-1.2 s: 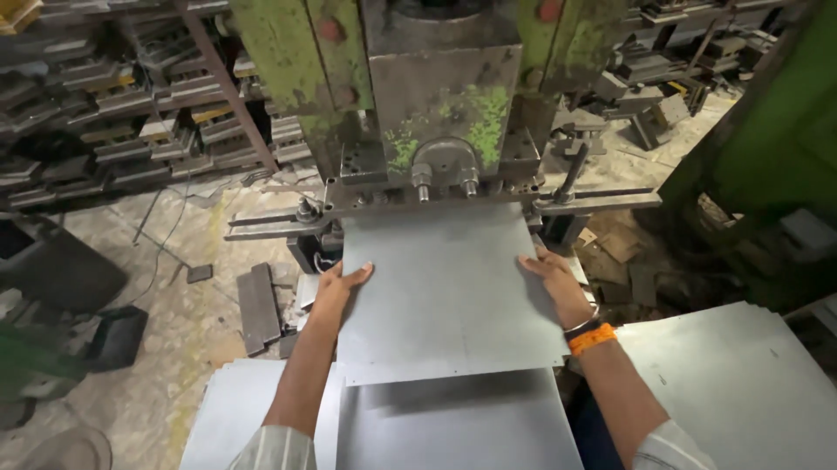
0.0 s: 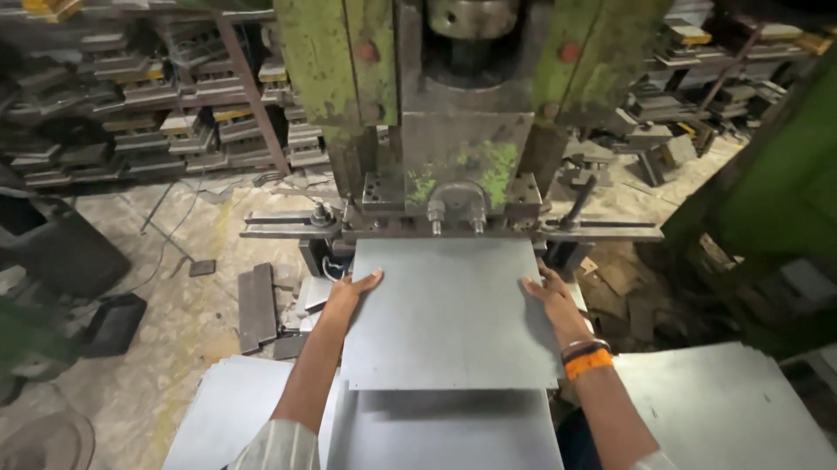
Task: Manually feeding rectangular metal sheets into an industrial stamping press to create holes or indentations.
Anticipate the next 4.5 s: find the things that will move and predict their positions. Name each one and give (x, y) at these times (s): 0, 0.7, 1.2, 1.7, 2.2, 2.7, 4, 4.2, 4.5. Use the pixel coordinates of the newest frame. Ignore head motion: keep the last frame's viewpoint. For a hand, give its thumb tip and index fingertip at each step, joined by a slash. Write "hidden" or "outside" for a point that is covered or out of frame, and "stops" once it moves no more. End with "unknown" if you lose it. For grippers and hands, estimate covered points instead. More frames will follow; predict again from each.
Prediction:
gray rectangular metal sheet: (447, 311) (434, 411) stops
gray rectangular metal sheet: (242, 418) (242, 418) outside outside (352, 387) (463, 341) (455, 307) (454, 305) (450, 315)
left hand: (376, 279)/(366, 279) (286, 379)/(266, 355) (219, 438)/(164, 444) outside (248, 429)/(242, 397) (387, 348)/(375, 317) (380, 283)/(374, 279) stops
right hand: (528, 280)/(536, 268) (529, 397)/(528, 367) (290, 441)/(279, 431) (303, 426)/(292, 417) (447, 399)/(449, 380) (549, 313)/(548, 294) (517, 270)/(527, 270) stops

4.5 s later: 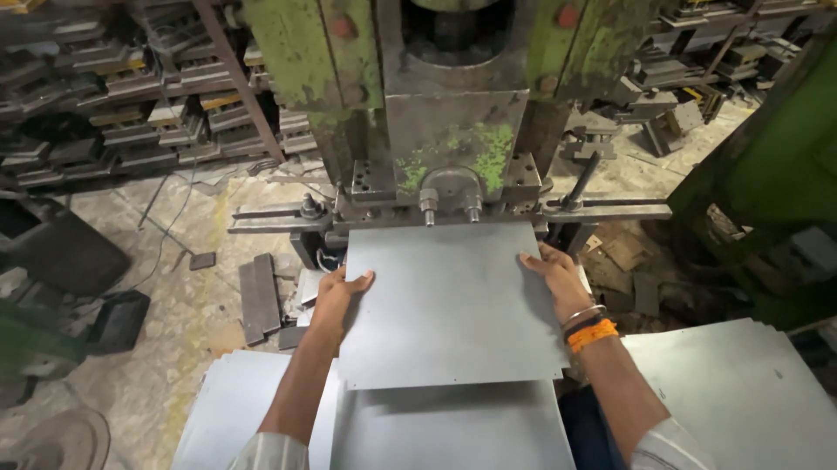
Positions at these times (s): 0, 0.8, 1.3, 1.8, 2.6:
gray rectangular metal sheet: (449, 303) (461, 421) (435, 425) (390, 421) (390, 421)
gray rectangular metal sheet: (242, 415) (242, 415) (242, 415) outside (142, 465)
left hand: (372, 271)/(367, 266) (366, 410)/(323, 372) (357, 393)/(339, 365) (218, 436)/(169, 441) (47, 447)/(52, 465)
right hand: (523, 254)/(530, 249) (536, 394)/(564, 350) (502, 374)/(535, 335) (307, 432)/(303, 387) (232, 437)/(255, 401)

